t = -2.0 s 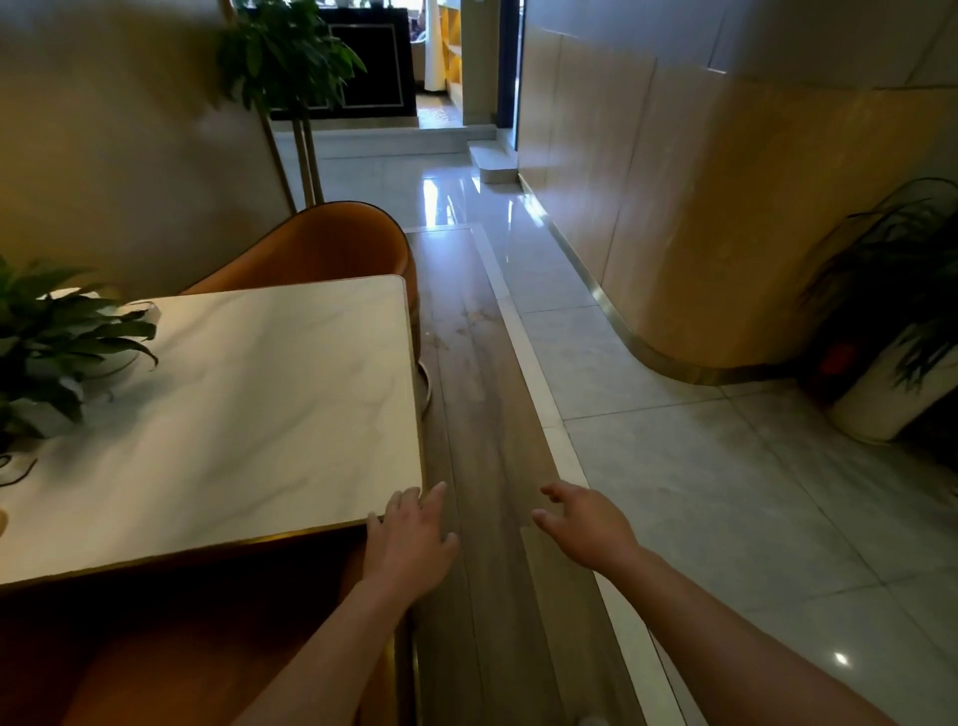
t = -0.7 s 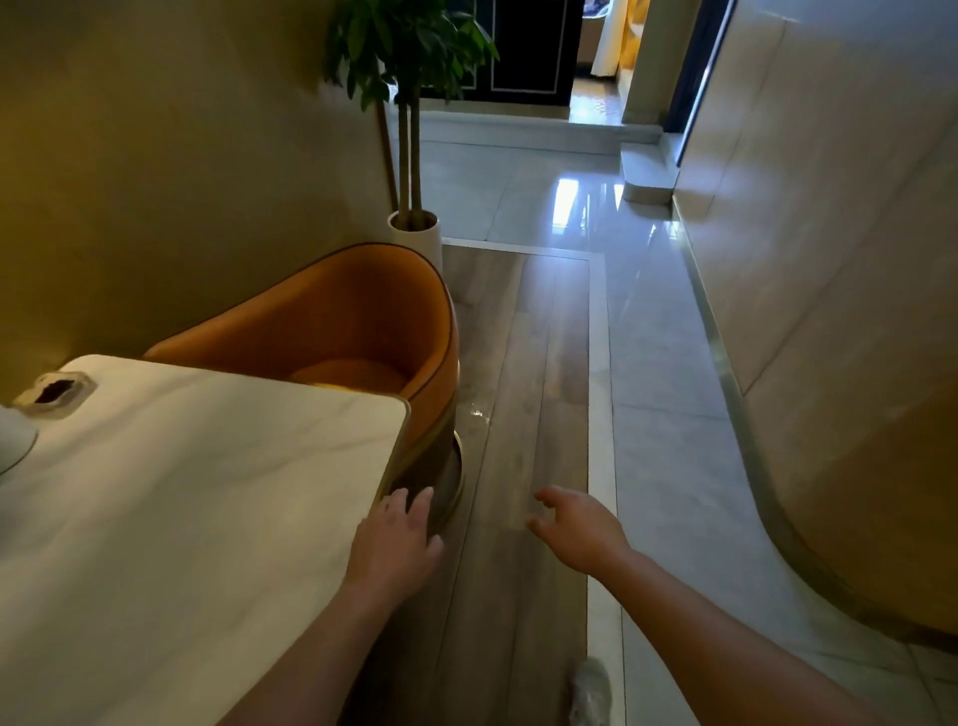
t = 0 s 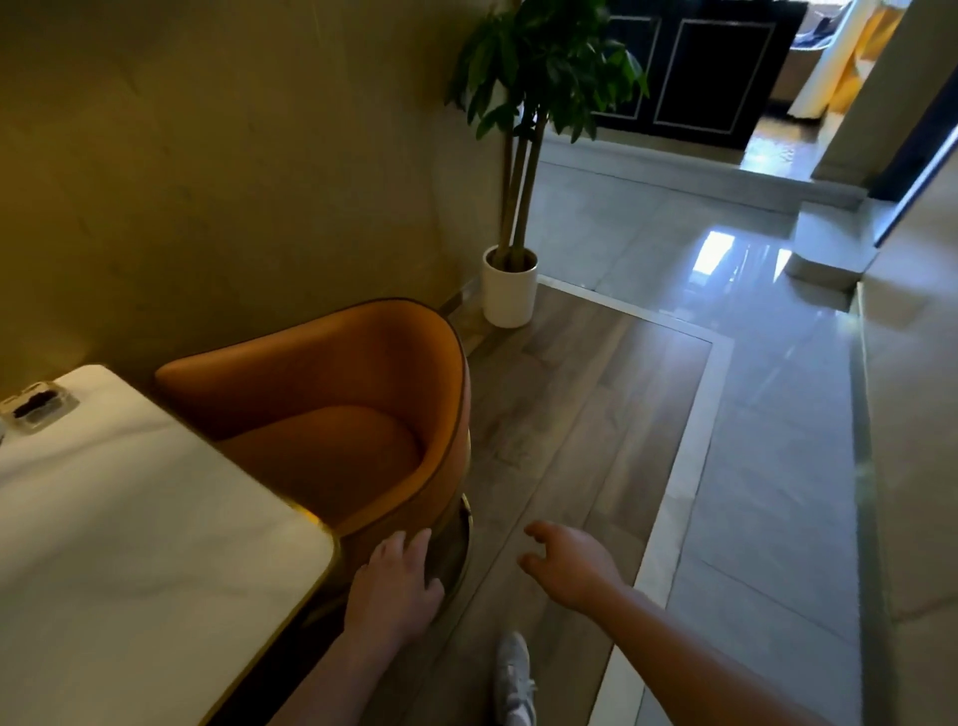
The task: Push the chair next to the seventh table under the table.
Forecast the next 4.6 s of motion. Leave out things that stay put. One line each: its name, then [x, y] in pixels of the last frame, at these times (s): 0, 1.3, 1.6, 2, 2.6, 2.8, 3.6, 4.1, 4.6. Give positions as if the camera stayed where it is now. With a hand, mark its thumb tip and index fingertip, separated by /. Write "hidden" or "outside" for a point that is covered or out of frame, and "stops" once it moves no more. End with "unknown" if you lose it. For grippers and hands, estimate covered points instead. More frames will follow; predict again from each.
orange leather armchair: [338, 442] [338, 442] [354, 416] [357, 418] [361, 407] [362, 400] [358, 383] stops
left hand: [443, 568]/[426, 516] [434, 340]/[422, 361] [424, 354]/[418, 377] [427, 354]/[433, 379] [427, 332]/[431, 365] [427, 318]/[426, 355] [416, 313]/[420, 332] stops
right hand: [520, 553]/[526, 522] [444, 302]/[436, 302] [399, 306]/[393, 297] [388, 318]/[363, 305] [383, 305]/[352, 300] [377, 299]/[351, 302] [404, 279]/[386, 300] [385, 272]/[380, 295] [380, 284]/[380, 285]

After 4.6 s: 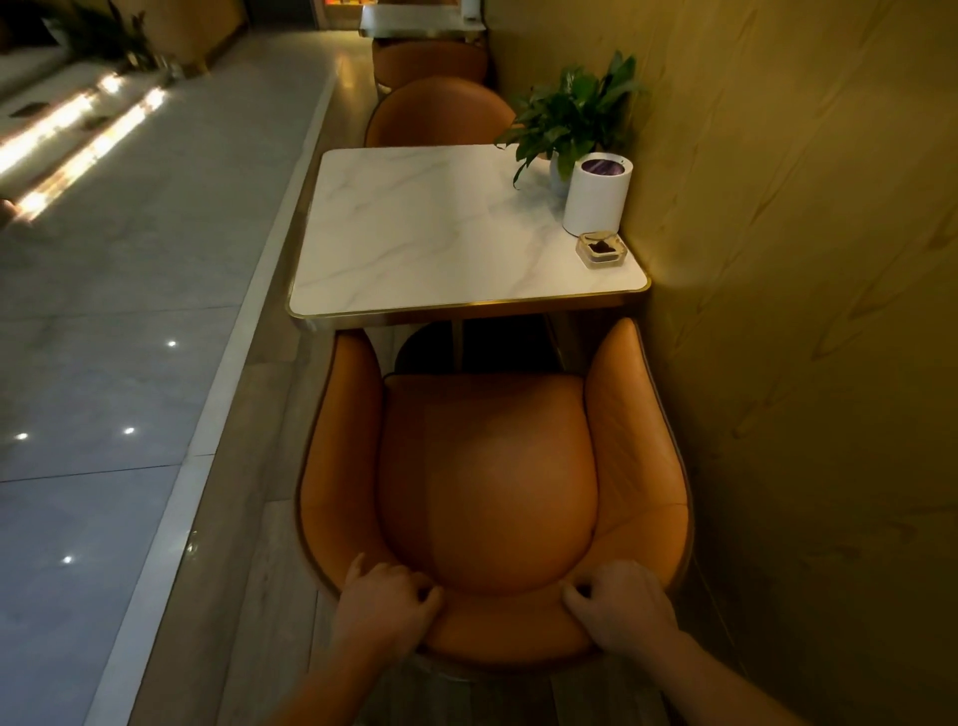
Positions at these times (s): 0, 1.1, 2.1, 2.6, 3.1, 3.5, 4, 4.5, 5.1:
orange leather armchair: [489, 494] [514, 515] [528, 523] [530, 530] [524, 522] [520, 512] [517, 512] stops
left hand: [442, 580]/[436, 588] [489, 602]/[467, 624] [503, 580]/[484, 618] [485, 566]/[472, 604] [479, 560]/[466, 592] [474, 556]/[458, 577] [475, 558]/[456, 582] [462, 546]/[456, 574] [461, 538]/[451, 570]
right hand: [555, 579]/[586, 611] [600, 568]/[618, 591] [616, 554]/[623, 563] [604, 552]/[627, 582] [604, 540]/[618, 554] [597, 531]/[604, 542] [594, 534]/[599, 540] [592, 535]/[600, 546] [581, 538]/[593, 548]

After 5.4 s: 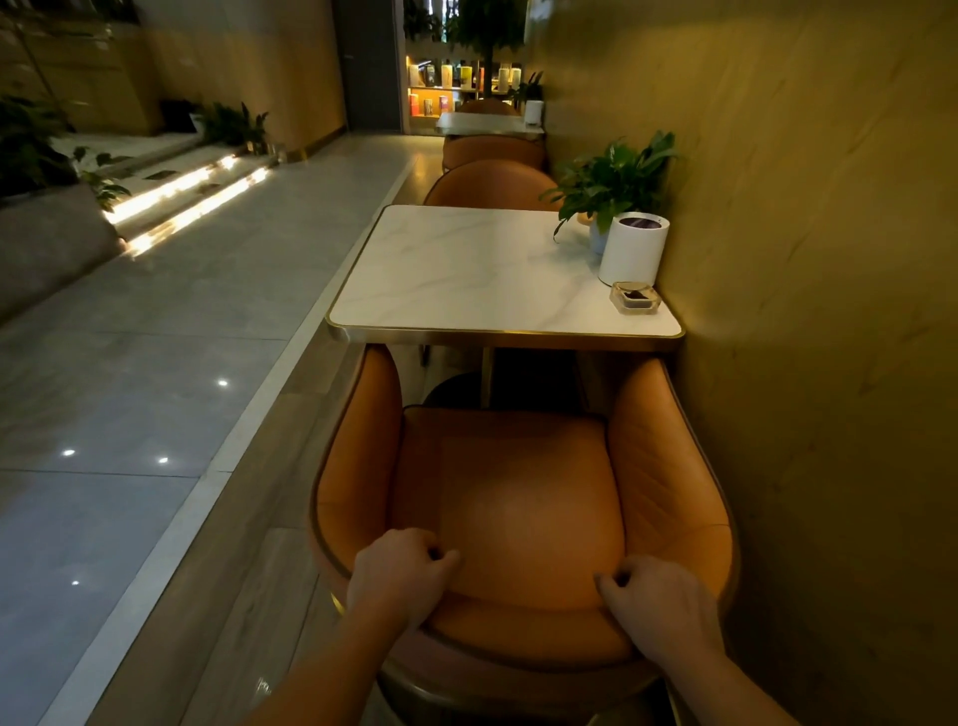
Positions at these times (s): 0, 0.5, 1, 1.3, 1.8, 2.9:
left hand: [460, 537]/[442, 569] [467, 548]/[443, 578] [483, 550]/[454, 580] [485, 555]/[470, 571] [485, 556]/[472, 557] [403, 553]/[393, 506]
right hand: [589, 561]/[606, 584] [603, 553]/[613, 575] [614, 545]/[628, 559] [615, 546]/[625, 550] [614, 544]/[624, 539] [565, 559]/[581, 553]

